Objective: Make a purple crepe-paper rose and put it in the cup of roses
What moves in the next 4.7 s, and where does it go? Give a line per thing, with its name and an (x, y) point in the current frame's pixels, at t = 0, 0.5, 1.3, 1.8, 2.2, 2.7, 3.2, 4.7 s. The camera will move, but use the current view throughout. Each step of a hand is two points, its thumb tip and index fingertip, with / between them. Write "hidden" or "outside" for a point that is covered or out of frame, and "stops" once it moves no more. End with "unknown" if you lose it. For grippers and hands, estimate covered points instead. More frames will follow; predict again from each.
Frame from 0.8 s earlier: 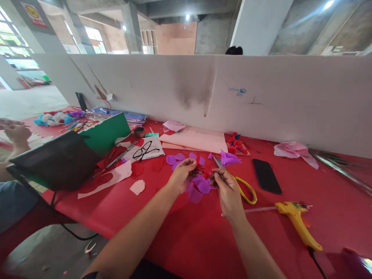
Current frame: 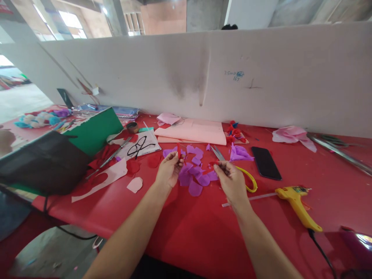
purple crepe-paper rose: (239, 153) (235, 151) (239, 150) (228, 152) (210, 154) (202, 157) (196, 159) (197, 157)
small red crepe-paper piece: (211, 166) (206, 164) (215, 170) (207, 171) (202, 166) hidden hidden (211, 166)
narrow red crepe-paper scrap: (179, 152) (196, 164) (169, 147) (166, 162) stops
left hand: (181, 153)/(176, 154) (200, 166)/(200, 167) (171, 151)/(168, 152) (208, 174)/(206, 172) (200, 165)/(196, 164) (205, 170)/(202, 167) (201, 169)/(197, 160) (203, 168)/(198, 166)
right hand: (215, 165)/(215, 165) (211, 167)/(211, 166) (216, 166)/(217, 166) (209, 168)/(209, 171) (203, 173)/(197, 174) (206, 179)/(198, 180) (208, 179)/(201, 173) (215, 166)/(215, 166)

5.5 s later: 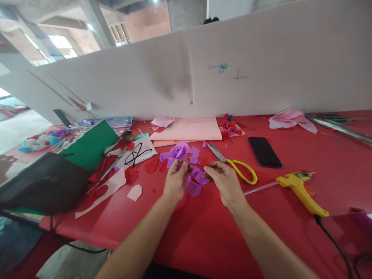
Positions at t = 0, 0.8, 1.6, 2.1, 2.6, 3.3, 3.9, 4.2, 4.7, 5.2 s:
purple crepe-paper rose: (179, 153) (176, 160) (167, 158) (165, 155) (165, 155) (166, 154) (165, 154) (176, 151) (192, 149) (196, 149)
scissors with yellow and red handles: (227, 160) (227, 160) (226, 161) (225, 159) (217, 166) (213, 168) (214, 167) (223, 162) stops
small red crepe-paper piece: (198, 168) (201, 167) (185, 160) (184, 147) (183, 144) (188, 145) (188, 148) (195, 151) (214, 159) (221, 162)
left hand: (190, 162)/(186, 164) (203, 175)/(202, 170) (187, 163)/(186, 162) (188, 147)/(186, 148) (186, 145)/(183, 149) (188, 150)/(186, 154) (190, 148)/(186, 154) (200, 150)/(197, 152) (217, 161)/(213, 159) (221, 166)/(219, 158)
right hand: (204, 167)/(207, 168) (206, 175)/(202, 169) (232, 177)/(231, 164) (233, 172)/(232, 157) (216, 182)/(219, 163) (216, 180)/(214, 165) (218, 177)/(214, 167) (225, 172)/(228, 162) (223, 163)/(219, 167) (223, 168)/(222, 163)

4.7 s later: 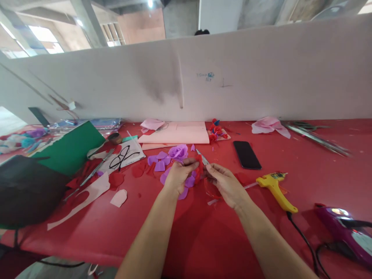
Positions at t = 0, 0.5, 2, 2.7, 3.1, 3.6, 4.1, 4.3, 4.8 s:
purple crepe-paper rose: (178, 153) (183, 153) (180, 157) (193, 155) (192, 154) (197, 155) (198, 155) (197, 157) (197, 162)
small red crepe-paper piece: (199, 162) (205, 165) (197, 173) (199, 170) (195, 166) (199, 164) (199, 166) (195, 168) (194, 179)
left hand: (202, 164)/(198, 162) (206, 169)/(204, 161) (198, 172)/(196, 172) (192, 161)/(194, 168) (193, 164)/(189, 166) (197, 170)/(195, 168) (198, 168)/(197, 171) (197, 170)/(195, 169) (199, 172)/(197, 168)
right hand: (207, 166)/(204, 170) (207, 171)/(206, 166) (199, 176)/(199, 175) (208, 165)/(212, 164) (196, 168)/(200, 166) (198, 165)/(201, 166) (199, 166)/(201, 168) (198, 168)/(198, 166) (199, 172)/(202, 168)

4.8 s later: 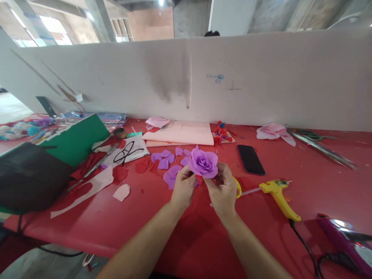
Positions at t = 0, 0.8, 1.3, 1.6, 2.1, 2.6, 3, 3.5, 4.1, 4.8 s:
purple crepe-paper rose: (203, 163) (203, 164) (204, 163) (198, 160) (195, 157) (195, 154) (200, 155) (202, 154) (203, 154) (202, 157)
small red crepe-paper piece: (199, 179) (198, 180) (199, 179) (194, 172) (191, 168) (194, 168) (198, 165) (200, 164) (202, 168) (194, 166)
left hand: (204, 173)/(203, 169) (204, 176)/(200, 168) (204, 172)/(203, 168) (201, 169)/(200, 168) (199, 166)/(198, 165) (198, 165)/(196, 168) (200, 166)/(198, 170) (203, 169)/(202, 167) (206, 171)/(205, 166) (201, 169)/(202, 170)

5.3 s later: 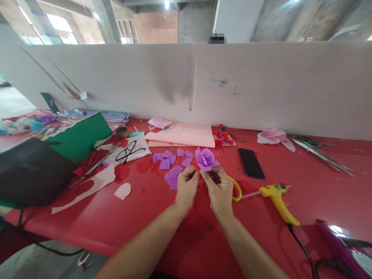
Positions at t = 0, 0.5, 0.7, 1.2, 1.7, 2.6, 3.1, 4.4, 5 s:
purple crepe-paper rose: (206, 160) (203, 158) (205, 159) (203, 157) (202, 157) (151, 166) (165, 158) (181, 157) (172, 158)
small red crepe-paper piece: (198, 169) (196, 167) (197, 168) (199, 167) (197, 166) (187, 185) (204, 170) (202, 173) (199, 168)
left hand: (202, 170)/(203, 176) (202, 170)/(202, 173) (203, 172)/(204, 175) (201, 169)/(201, 170) (194, 166)/(197, 162) (158, 178)/(155, 176) (189, 164)/(189, 163) (200, 172)/(199, 170) (202, 170)/(197, 165)
right hand: (204, 172)/(205, 171) (203, 171)/(206, 170) (204, 172)/(207, 171) (202, 173)/(203, 171) (204, 171)/(199, 172) (190, 187)/(190, 188) (209, 168)/(209, 169) (208, 177)/(209, 179) (205, 174)/(206, 178)

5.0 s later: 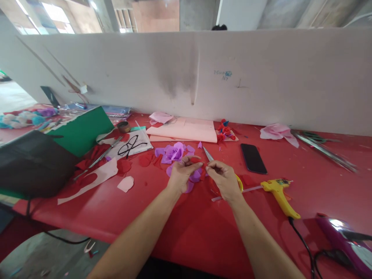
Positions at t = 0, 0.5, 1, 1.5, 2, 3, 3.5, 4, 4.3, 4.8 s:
purple crepe-paper rose: (174, 153) (176, 152) (181, 149) (168, 151) (158, 149) (155, 147) (154, 147) (153, 146) stops
scissors with yellow and red handles: (213, 161) (213, 161) (213, 161) (218, 168) (226, 162) (207, 172) stops
small red crepe-paper piece: (201, 163) (201, 164) (202, 164) (193, 158) (179, 149) (179, 148) (179, 148) (177, 147) (177, 147) (174, 144)
left hand: (204, 164)/(199, 160) (202, 164)/(198, 157) (204, 164)/(201, 166) (196, 159)/(190, 162) (184, 151)/(176, 159) (183, 151)/(179, 155) (183, 151)/(177, 156) (183, 151)/(177, 154) (183, 151)/(178, 153) (178, 148)/(174, 150)
right hand: (207, 169)/(208, 172) (204, 169)/(204, 168) (205, 168)/(205, 169) (220, 179)/(217, 168) (226, 177)/(230, 158) (206, 185)/(207, 169) (209, 186)/(206, 172) stops

